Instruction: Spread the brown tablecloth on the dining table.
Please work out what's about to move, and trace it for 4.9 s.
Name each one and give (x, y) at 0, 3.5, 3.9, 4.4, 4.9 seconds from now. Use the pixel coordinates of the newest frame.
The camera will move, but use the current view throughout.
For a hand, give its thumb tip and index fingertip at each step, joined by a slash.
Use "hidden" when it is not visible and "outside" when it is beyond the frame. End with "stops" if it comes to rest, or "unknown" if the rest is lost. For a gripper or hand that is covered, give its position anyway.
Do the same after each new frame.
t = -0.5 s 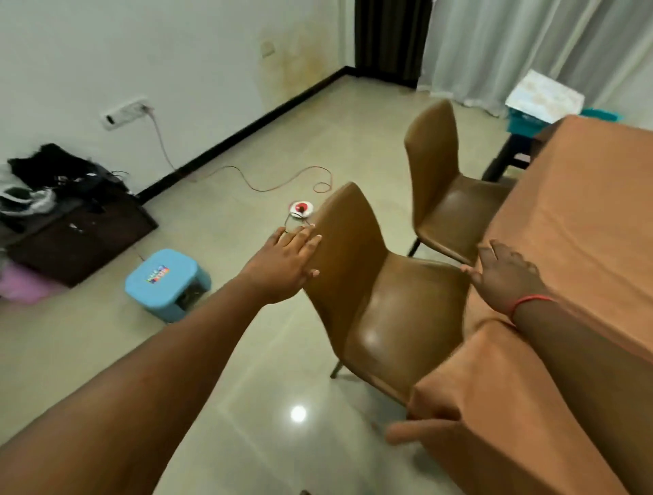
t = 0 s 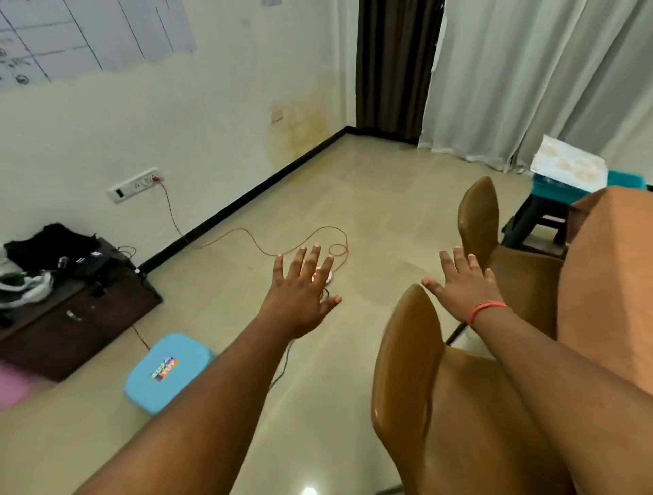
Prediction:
brown tablecloth: (610, 281) outside outside outside outside
left hand: (338, 294)/(328, 255) (616, 180)/(638, 189) (618, 178)/(638, 186) (644, 175)/outside outside
right hand: (426, 276)/(443, 251) (606, 178)/(607, 197) (617, 171)/(628, 193) (622, 177)/(644, 191) (646, 180)/outside

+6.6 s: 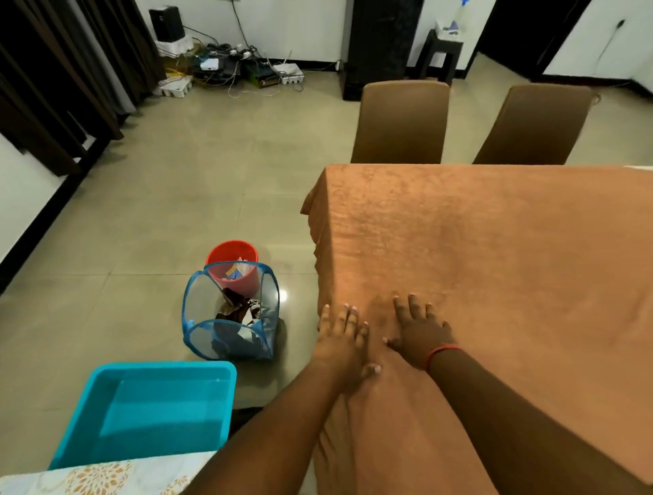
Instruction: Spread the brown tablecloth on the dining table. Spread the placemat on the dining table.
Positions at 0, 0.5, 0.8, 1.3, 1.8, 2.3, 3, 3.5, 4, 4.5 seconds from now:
brown tablecloth: (520, 281) (547, 304) outside stops
white floral placemat: (112, 478) (112, 478) (112, 478) (112, 478) (112, 478) outside outside (121, 491) (367, 382) (516, 373)
left hand: (378, 362)/(365, 316) (388, 404)/(382, 344) (477, 413)/(452, 339) outside/(311, 434) outside outside outside outside (184, 457)/(175, 440) (425, 412)/(419, 390)
right hand: (384, 339)/(397, 296) (445, 410)/(454, 354) (526, 406)/(546, 341) outside/(578, 334) outside outside outside outside outside/(573, 489) outside

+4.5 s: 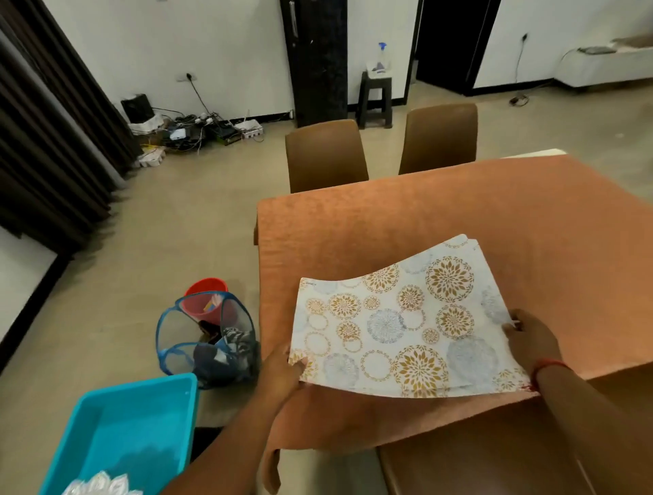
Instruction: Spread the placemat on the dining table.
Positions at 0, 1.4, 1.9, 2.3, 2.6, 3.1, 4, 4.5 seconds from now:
white floral placemat: (396, 329) (389, 322) (392, 296) (384, 287) (415, 284) (548, 399) hidden outside
left hand: (304, 360)/(300, 347) (313, 357)/(309, 351) (308, 336)/(305, 327) (301, 337)/(297, 325) (312, 328)/(309, 316) (363, 379)/(364, 366) outside outside
right hand: (506, 326)/(505, 315) (475, 316)/(475, 307) (480, 307)/(485, 302) (492, 306)/(491, 303) (558, 320)/(560, 311) outside unknown

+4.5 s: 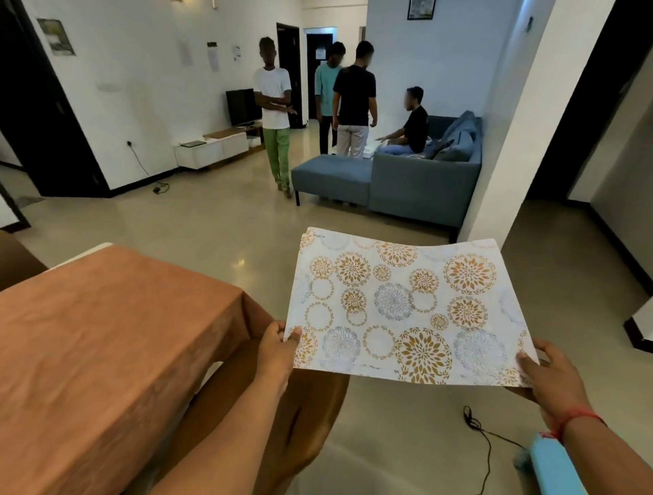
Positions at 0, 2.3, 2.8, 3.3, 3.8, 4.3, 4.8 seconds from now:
white floral placemat: (400, 306) (169, 258) (131, 299) (116, 319) (114, 318) (123, 320) (122, 329)
white floral placemat: hidden hidden hidden hidden (132, 371) (148, 372) (168, 361)
left hand: (298, 330)/(294, 329) (197, 299)/(198, 299) (204, 312)/(207, 317) (181, 289)/(184, 295) (195, 304)/(198, 308) (203, 308)/(206, 307) (206, 313)/(213, 309)
right hand: (520, 357)/(519, 345) (173, 230)/(168, 231) (87, 271)/(81, 272) (98, 308)/(91, 319) (91, 314)/(85, 322) (93, 319)/(85, 324) (86, 309)/(77, 315)

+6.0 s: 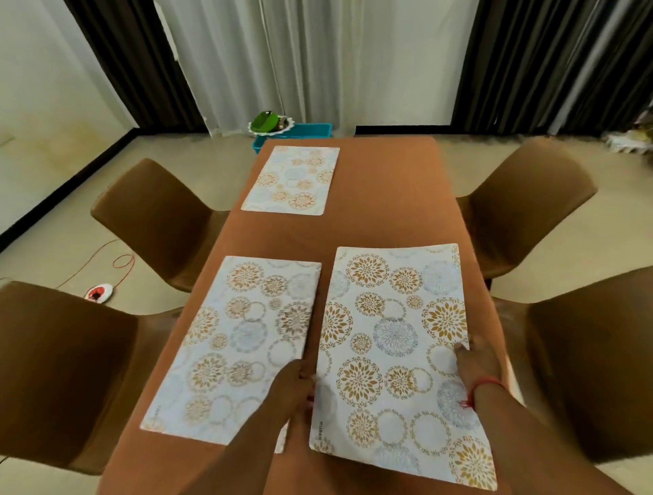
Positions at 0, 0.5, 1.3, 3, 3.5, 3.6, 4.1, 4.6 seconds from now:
white floral placemat: (394, 349) (448, 368) (430, 357) (426, 353) stops
left hand: (308, 384)/(314, 373) (371, 388)/(353, 378) (323, 390)/(308, 366) (394, 354)/(364, 314) (475, 324)/(451, 275) (489, 343)/(467, 292) outside outside
right hand: (461, 343)/(457, 337) (511, 362)/(503, 351) (491, 367)/(490, 348) (469, 317)/(470, 286) (527, 313)/(556, 267) (553, 332)/(585, 287) outside outside

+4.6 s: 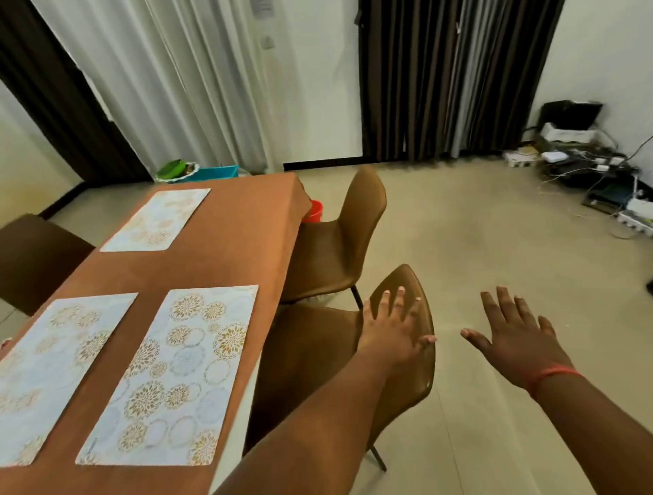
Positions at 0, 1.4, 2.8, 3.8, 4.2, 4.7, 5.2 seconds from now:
brown tablecloth: (158, 278) (166, 279) (181, 278) (182, 275) (186, 277) (187, 278) (196, 276)
left hand: (433, 333)/(416, 294) outside outside outside/(232, 493) outside outside/(222, 492) outside
right hand: (467, 326)/(487, 291) (247, 419)/(227, 407) (259, 420)/(260, 418) (274, 436)/(268, 428) (289, 438)/(284, 432) (293, 444)/(294, 434) (284, 406)/(291, 394)

